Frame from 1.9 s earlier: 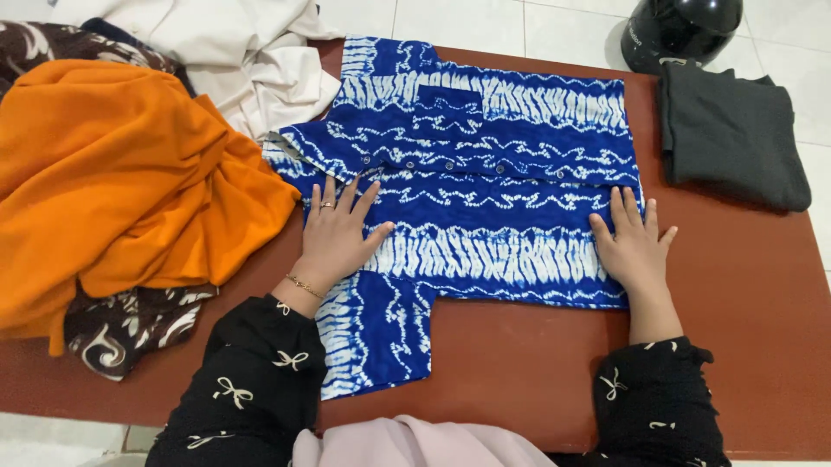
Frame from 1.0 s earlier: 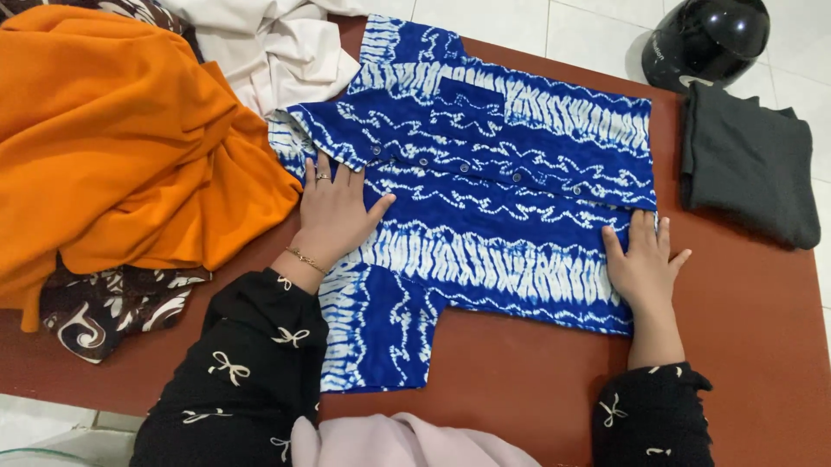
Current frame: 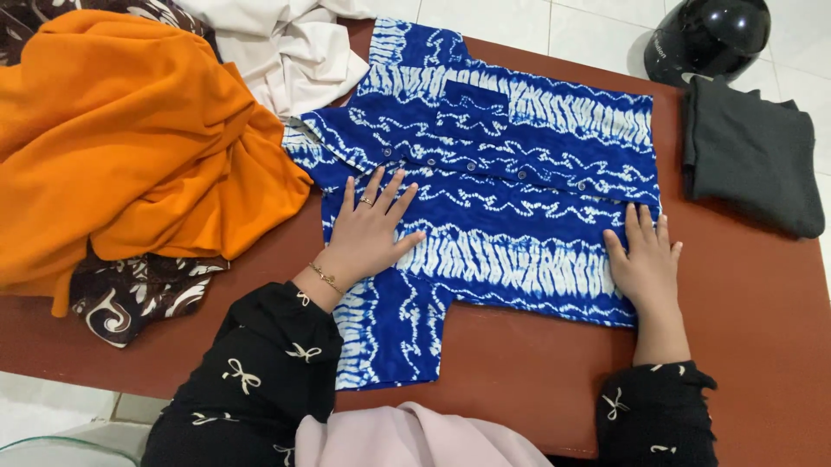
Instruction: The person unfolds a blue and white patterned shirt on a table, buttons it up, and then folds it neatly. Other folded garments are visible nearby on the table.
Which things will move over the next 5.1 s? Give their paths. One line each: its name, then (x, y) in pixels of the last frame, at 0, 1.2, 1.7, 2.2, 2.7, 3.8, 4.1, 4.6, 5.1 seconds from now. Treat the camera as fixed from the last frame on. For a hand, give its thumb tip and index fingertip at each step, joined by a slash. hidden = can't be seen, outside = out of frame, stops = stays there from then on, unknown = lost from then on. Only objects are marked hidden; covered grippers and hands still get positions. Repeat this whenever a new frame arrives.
left hand: (422, 235)/(412, 187) (463, 287)/(468, 228) (463, 290)/(468, 230) (462, 290)/(468, 230) (464, 295)/(466, 231) (462, 300)/(468, 233) (461, 307)/(468, 236) stops
right hand: (606, 232)/(632, 211) (516, 266)/(531, 217) (607, 232)/(626, 208) (562, 248)/(571, 210) (546, 250)/(571, 204) (602, 230)/(615, 203) (566, 245)/(591, 203) (600, 231)/(618, 206) (558, 246)/(571, 208)

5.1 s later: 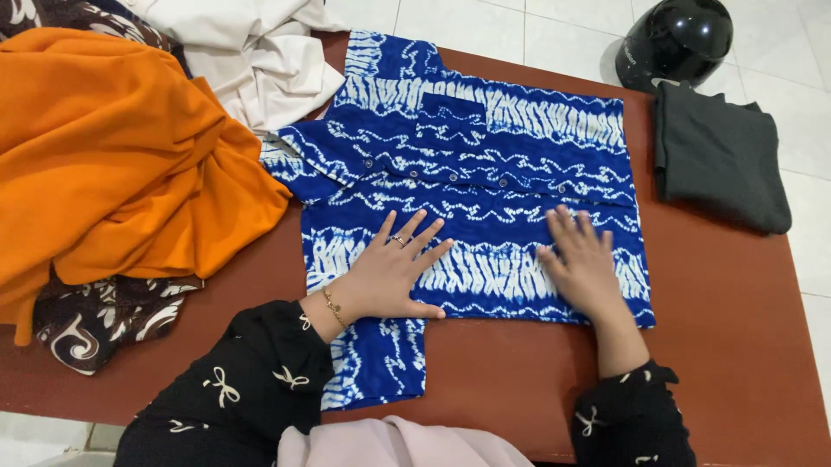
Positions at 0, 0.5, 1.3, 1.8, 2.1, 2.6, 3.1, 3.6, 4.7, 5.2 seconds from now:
right hand: (538, 250)/(549, 213) (529, 255)/(551, 211) (523, 262)/(535, 218) (584, 234)/(595, 208) (552, 246)/(576, 206) (575, 240)/(587, 210) (511, 266)/(522, 221) (509, 265)/(515, 225) (519, 261)/(523, 223) (570, 235)/(586, 207)

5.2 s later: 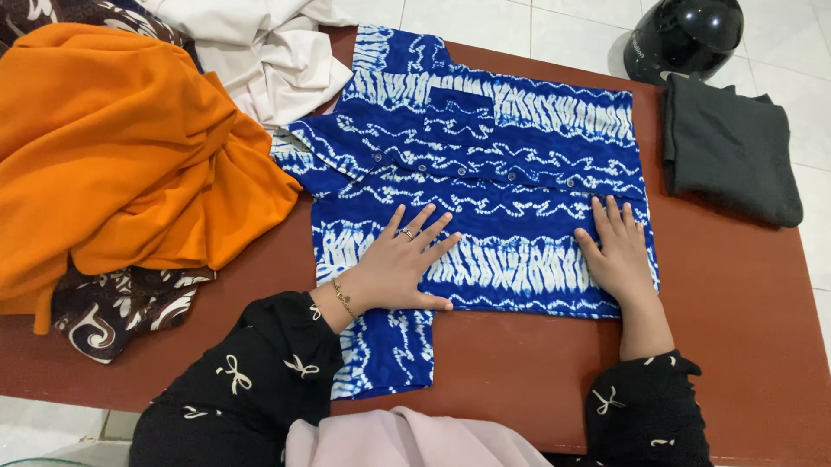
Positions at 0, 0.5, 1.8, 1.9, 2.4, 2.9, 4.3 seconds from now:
right hand: (578, 228)/(594, 200) (577, 228)/(595, 200) (514, 259)/(521, 216) (516, 257)/(519, 219) (581, 229)/(594, 203) unknown

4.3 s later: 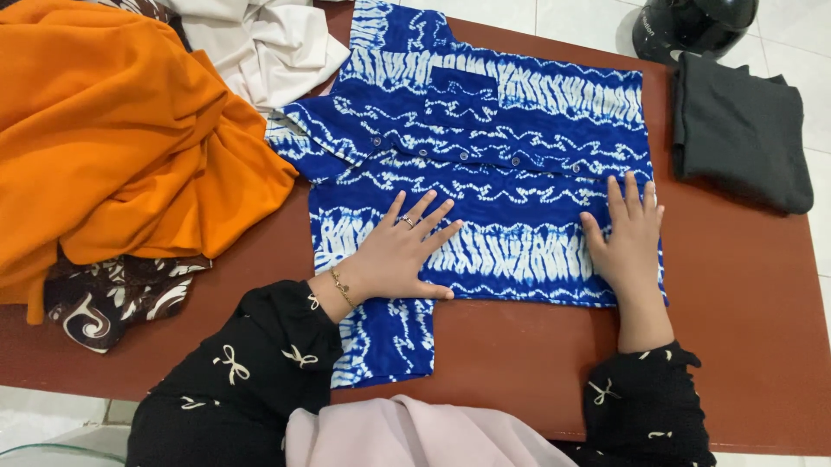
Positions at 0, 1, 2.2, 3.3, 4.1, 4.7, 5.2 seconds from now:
right hand: (582, 215)/(608, 179) (539, 240)/(547, 198) (582, 220)/(604, 188) (540, 240)/(550, 198) (508, 251)/(516, 204) (567, 226)/(595, 188) (581, 225)/(591, 193)

